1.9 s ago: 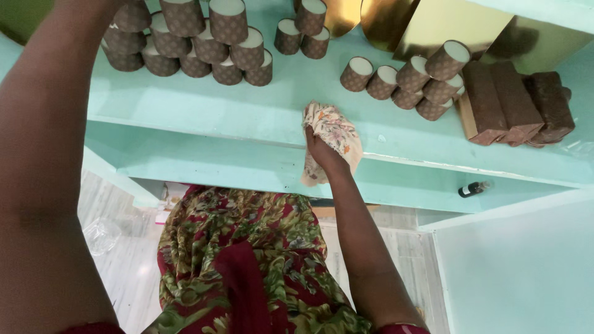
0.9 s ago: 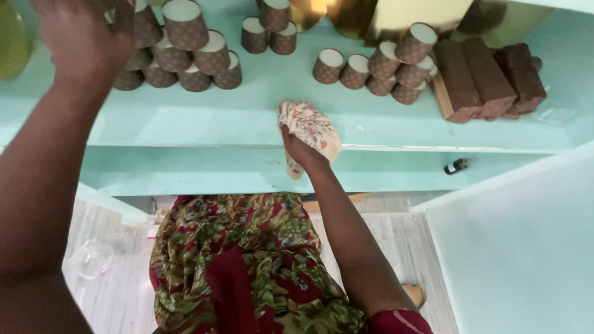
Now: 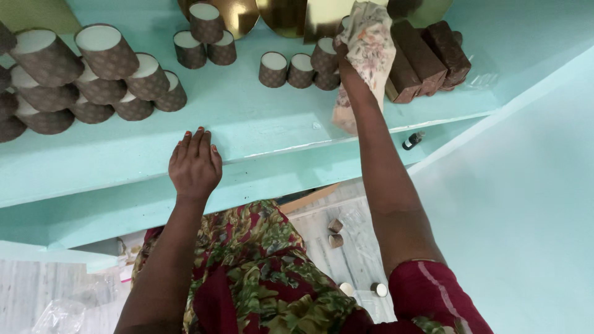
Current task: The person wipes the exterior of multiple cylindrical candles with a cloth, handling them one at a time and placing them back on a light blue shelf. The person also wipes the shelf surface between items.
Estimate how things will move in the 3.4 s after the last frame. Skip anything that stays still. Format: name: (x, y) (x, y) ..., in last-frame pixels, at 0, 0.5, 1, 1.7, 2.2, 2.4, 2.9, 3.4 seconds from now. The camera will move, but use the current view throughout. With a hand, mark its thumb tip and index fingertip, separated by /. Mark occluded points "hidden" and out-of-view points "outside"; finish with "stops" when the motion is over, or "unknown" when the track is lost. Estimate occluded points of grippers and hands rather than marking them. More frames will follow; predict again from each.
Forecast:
cream floral cloth: (368, 56) (358, 51) (295, 122) (250, 177) (231, 202) (227, 204) (224, 210) (227, 214)
brown dotted cylindrical cup: (345, 27) (339, 24) (258, 119) (207, 189) (206, 188) (207, 190) (207, 200) (211, 196)
left hand: (210, 146)/(206, 133) (207, 147)/(202, 133) (192, 164)/(191, 148) (179, 184)/(199, 178) (202, 190)/(200, 178) (197, 187)/(205, 179) (194, 189)/(209, 189) (193, 191)/(209, 185)
right hand: (340, 44)/(351, 34) (340, 52)/(348, 44) (287, 132)/(284, 113) (244, 179)/(247, 165) (224, 209)/(220, 190) (215, 224)/(210, 203) (215, 222)/(210, 208) (218, 214)/(216, 208)

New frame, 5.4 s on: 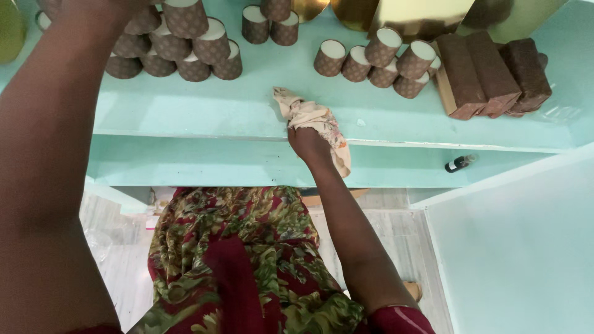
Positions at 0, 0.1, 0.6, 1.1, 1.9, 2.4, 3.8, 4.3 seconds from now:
cream floral cloth: (314, 122) (313, 121) (310, 123) (311, 121) (397, 92) (309, 164) (255, 213) (230, 234)
brown dotted cylindrical cup: (382, 46) (382, 46) (382, 46) (382, 46) (388, 46) (292, 125) (254, 175) (245, 184)
left hand: (164, 18)/(146, 2) (165, 23)/(148, 8) (169, 36)/(156, 22) (237, 121)/(230, 111) (242, 141)/(238, 123) (228, 137)/(230, 127) (220, 169)/(238, 168) (216, 170)/(238, 178)
right hand: (289, 126)/(296, 135) (289, 125)/(295, 131) (286, 130)/(293, 140) (291, 122)/(294, 126) (384, 77)/(385, 77) (303, 159)/(301, 137) (248, 202)/(251, 179) (234, 212)/(234, 186)

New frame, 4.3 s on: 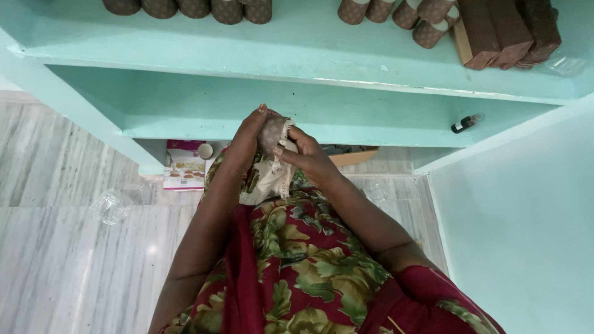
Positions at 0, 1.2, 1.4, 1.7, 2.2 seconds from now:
cream floral cloth: (273, 172) (269, 164) (284, 157) (285, 157) (287, 150)
brown dotted cylindrical cup: (273, 134) (278, 129) (286, 118) (288, 123) (285, 113)
left hand: (261, 104)/(280, 117) (268, 104)/(284, 116) (278, 110)/(283, 107) (279, 112)/(279, 109) (278, 107)/(278, 96)
right hand: (278, 149)/(275, 126) (275, 158)/(279, 138) (286, 143)/(287, 120) (286, 146)/(284, 124) (289, 138)/(293, 122)

